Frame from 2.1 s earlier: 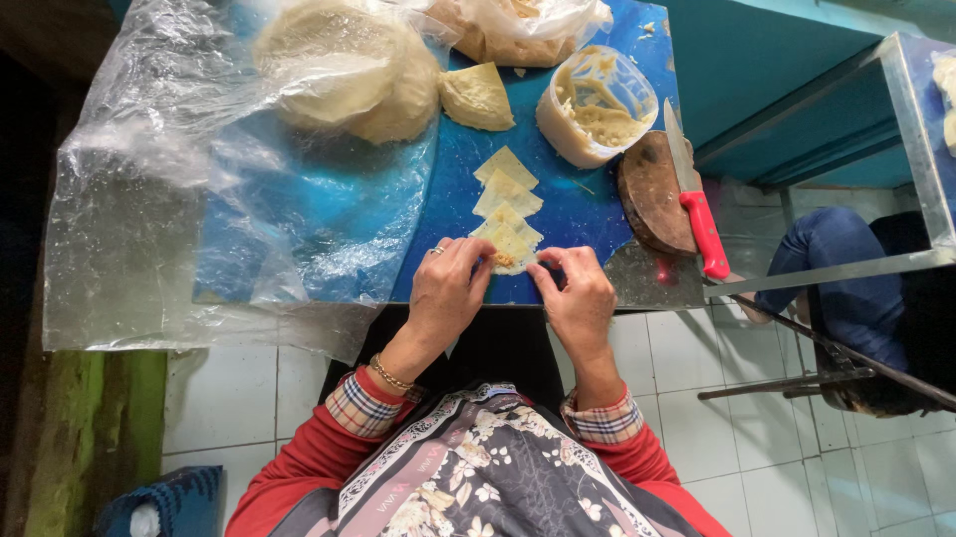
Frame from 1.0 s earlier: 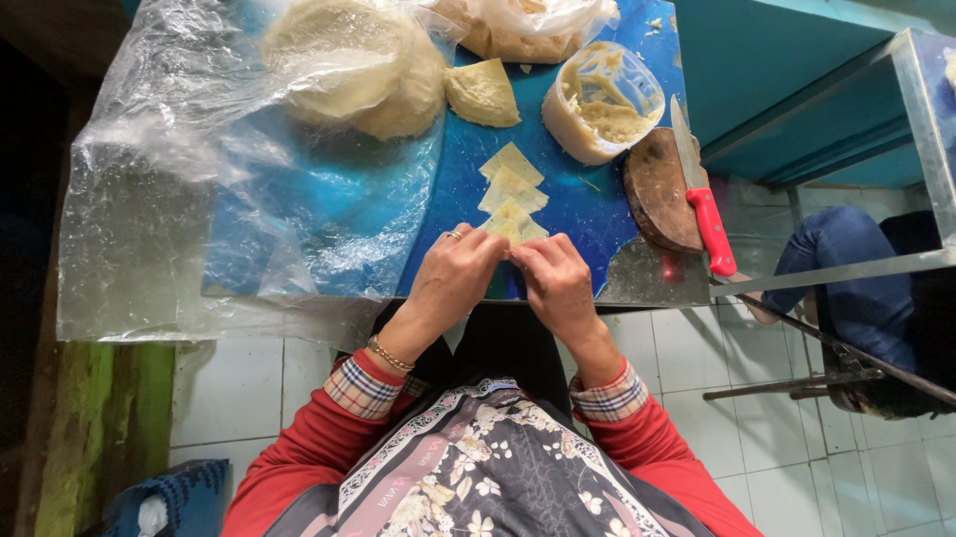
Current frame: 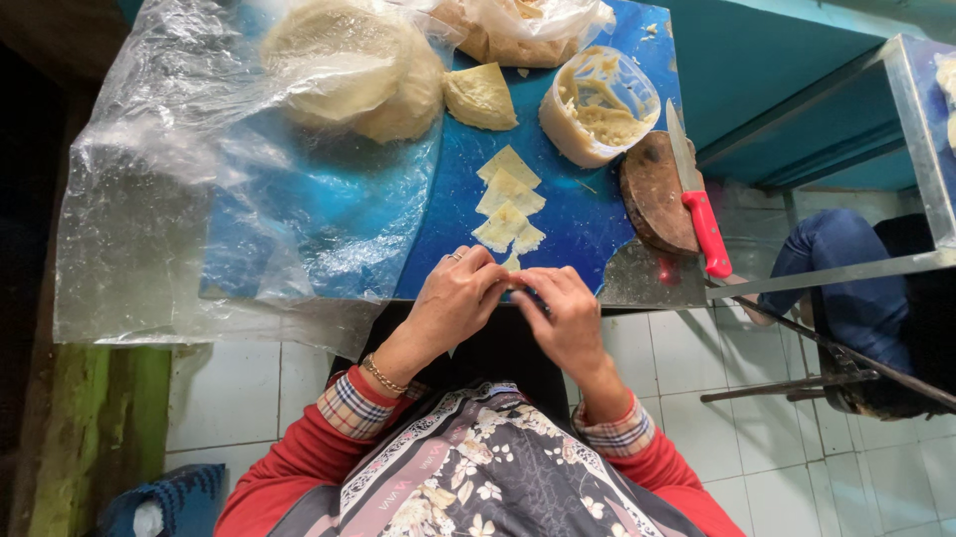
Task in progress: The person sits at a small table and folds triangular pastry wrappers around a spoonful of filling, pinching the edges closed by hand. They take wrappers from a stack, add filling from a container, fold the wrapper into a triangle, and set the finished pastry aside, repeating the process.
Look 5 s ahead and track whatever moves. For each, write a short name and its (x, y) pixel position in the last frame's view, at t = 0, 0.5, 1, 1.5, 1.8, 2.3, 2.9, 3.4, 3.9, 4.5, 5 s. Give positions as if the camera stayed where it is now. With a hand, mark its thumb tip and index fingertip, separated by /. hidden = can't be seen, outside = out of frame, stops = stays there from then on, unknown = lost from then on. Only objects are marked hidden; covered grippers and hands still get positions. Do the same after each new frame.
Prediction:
triangular pastry wrapper: (512, 277) (511, 275) (514, 269) (515, 269) (510, 266) (513, 212) hidden hidden hidden hidden hidden
small cream plastic spoon: hidden hidden hidden hidden hidden hidden hidden hidden (567, 7) (538, 203) (545, 217)
left hand: (505, 284)/(499, 281) (506, 289)/(499, 287) (505, 285)/(501, 278) (503, 279)/(505, 270) (503, 272)/(503, 258) (491, 238)/(487, 254) (503, 256)/(495, 262) (500, 257)/(493, 265) (498, 252)/(491, 259) (481, 222)/(485, 214) (512, 251)/(509, 247)
right hand: (518, 293)/(520, 278) (510, 283)/(517, 279) (513, 278)/(517, 271) (523, 274)/(523, 265) (518, 281)/(522, 261) (526, 216)/(523, 206) outside outside outside/(587, 2) (582, 197)/(578, 200) (584, 222)/(579, 226)

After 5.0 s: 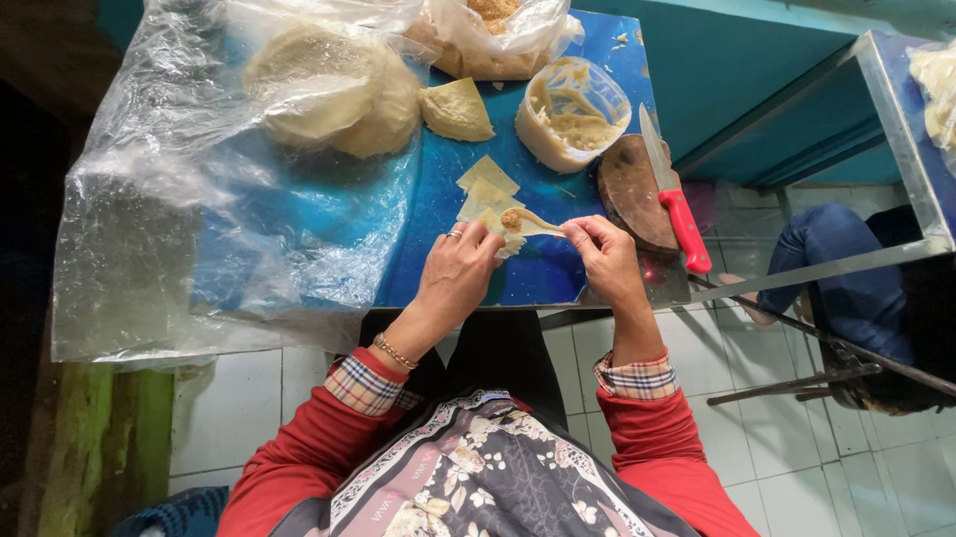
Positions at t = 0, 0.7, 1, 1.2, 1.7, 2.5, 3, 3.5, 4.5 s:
small cream plastic spoon: (530, 224) (537, 228) (528, 235) (516, 233) (513, 235) (533, 51) hidden hidden hidden
left hand: (498, 258)/(495, 254) (475, 253)/(482, 252) (476, 266)/(475, 261) (481, 271)/(480, 257) (481, 273)/(479, 259) (492, 275)/(485, 264) (491, 275)/(484, 264) (488, 272)/(484, 259) (467, 235)/(463, 234)
right hand: (568, 227)/(564, 230) (576, 233)/(573, 234) (567, 237)/(565, 236) (554, 235)/(552, 233) (550, 241)/(547, 233) (578, 59)/(564, 71) (515, 108)/(519, 104) (517, 246)/(524, 239) (496, 256)/(492, 241)

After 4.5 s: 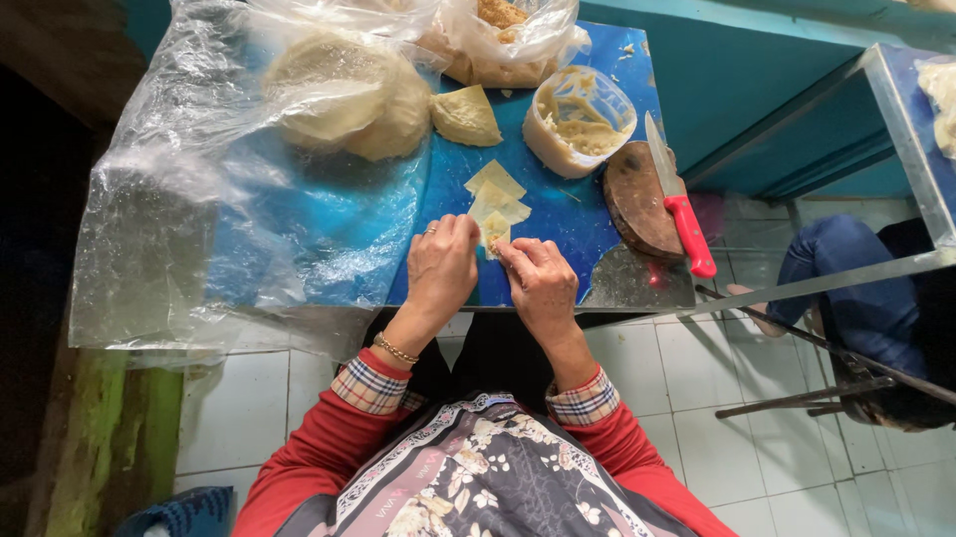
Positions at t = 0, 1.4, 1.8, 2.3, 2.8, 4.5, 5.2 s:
left hand: (473, 238)/(470, 237) (484, 255)/(481, 247) (491, 265)/(487, 262) (490, 262)/(490, 259) (489, 263)/(490, 253) (495, 257)/(491, 240) (487, 252)/(483, 239)

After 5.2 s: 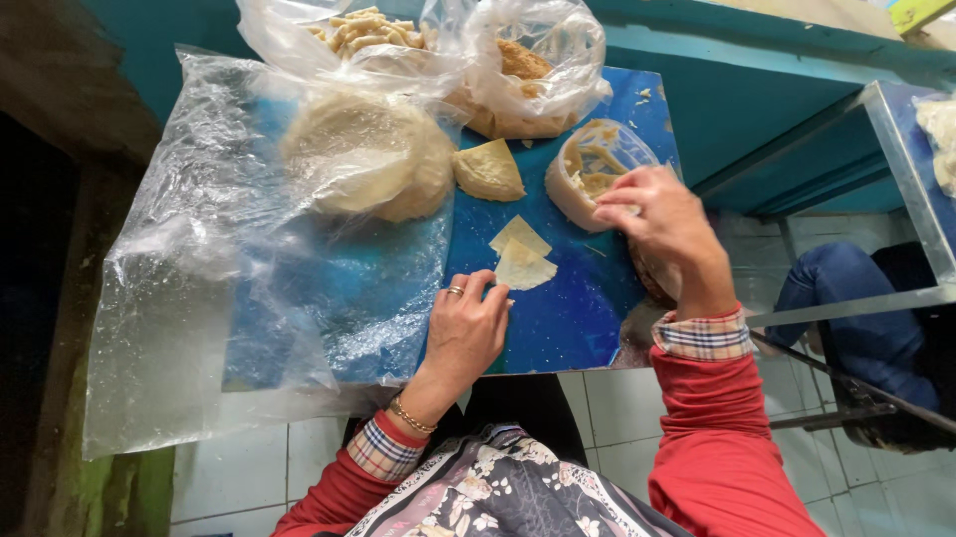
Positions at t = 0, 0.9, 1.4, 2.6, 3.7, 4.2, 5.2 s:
small cream plastic spoon: hidden (536, 80) (539, 73) (536, 243) (536, 249) (536, 250) (553, 230)
left hand: (508, 306)/(504, 294) (505, 300)/(501, 294) (510, 307)/(507, 296) (497, 272)/(511, 255) (493, 265)/(496, 259) stops
right hand: (609, 205)/(609, 198) (545, 83)/(549, 79) (554, 53)/(545, 57) (561, 233)/(556, 228) (568, 240)/(561, 235) (569, 242)/(560, 235) (595, 216)/(584, 213)

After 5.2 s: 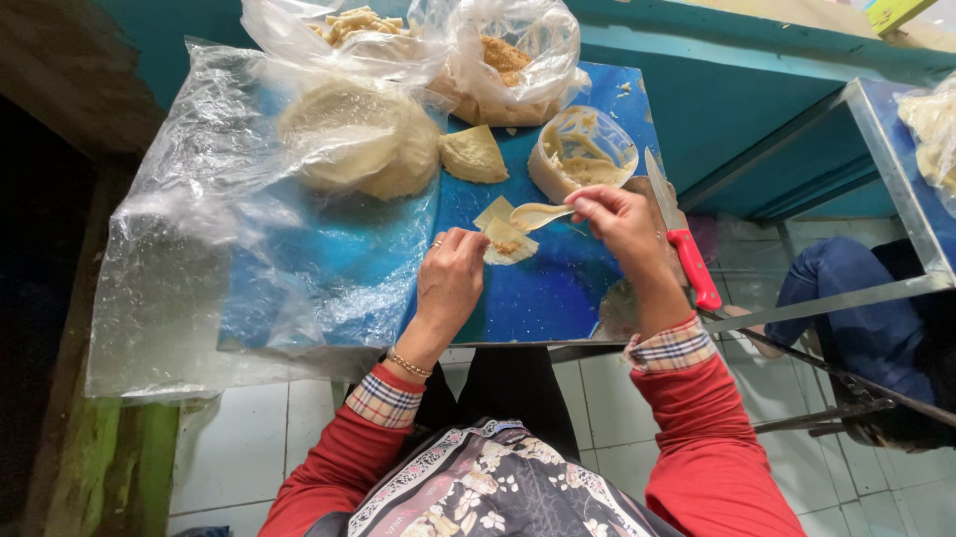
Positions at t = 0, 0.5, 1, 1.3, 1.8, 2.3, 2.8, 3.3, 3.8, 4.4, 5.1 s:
triangular pastry wrapper: (508, 245) (508, 245) (508, 245) (508, 245) (508, 245) (503, 243) (506, 242) (502, 245) (505, 248) (502, 246) (498, 270)
small cream plastic spoon: (539, 215) (520, 72) hidden hidden hidden hidden hidden hidden hidden hidden hidden
right hand: (578, 200)/(568, 198) (531, 55)/(538, 18) (612, 300)/(611, 274) (592, 321)/(593, 306) (527, 242)/(533, 235) (526, 239)/(534, 233) (527, 243)/(528, 234) (520, 261)/(522, 234) (517, 261)/(517, 239) (511, 253)/(508, 246) (506, 286)/(511, 275)

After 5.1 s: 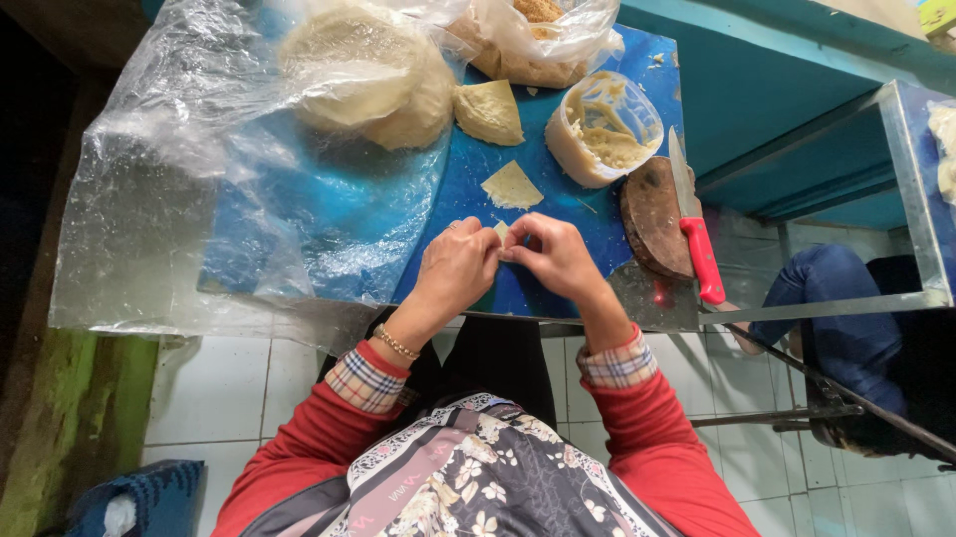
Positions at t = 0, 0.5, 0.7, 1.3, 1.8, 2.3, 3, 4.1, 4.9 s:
triangular pastry wrapper: (502, 239) (503, 238) (507, 241) (506, 234) (500, 228) (486, 198) hidden hidden hidden
left hand: (497, 248)/(493, 250) (498, 257)/(494, 253) (497, 244)/(493, 247) (497, 242)/(496, 238) (500, 238)/(491, 237) (486, 217)/(490, 227) (517, 264)/(514, 224) (518, 239)/(509, 189) (519, 258)/(512, 209)
right hand: (506, 256)/(513, 245) (508, 248)/(512, 242) (513, 240)/(524, 235) (519, 252)/(515, 230) (503, 256)/(507, 229) (505, 208)/(502, 194) (612, 118)/(612, 111) (536, 191)/(513, 155) (555, 21)/(556, 20)

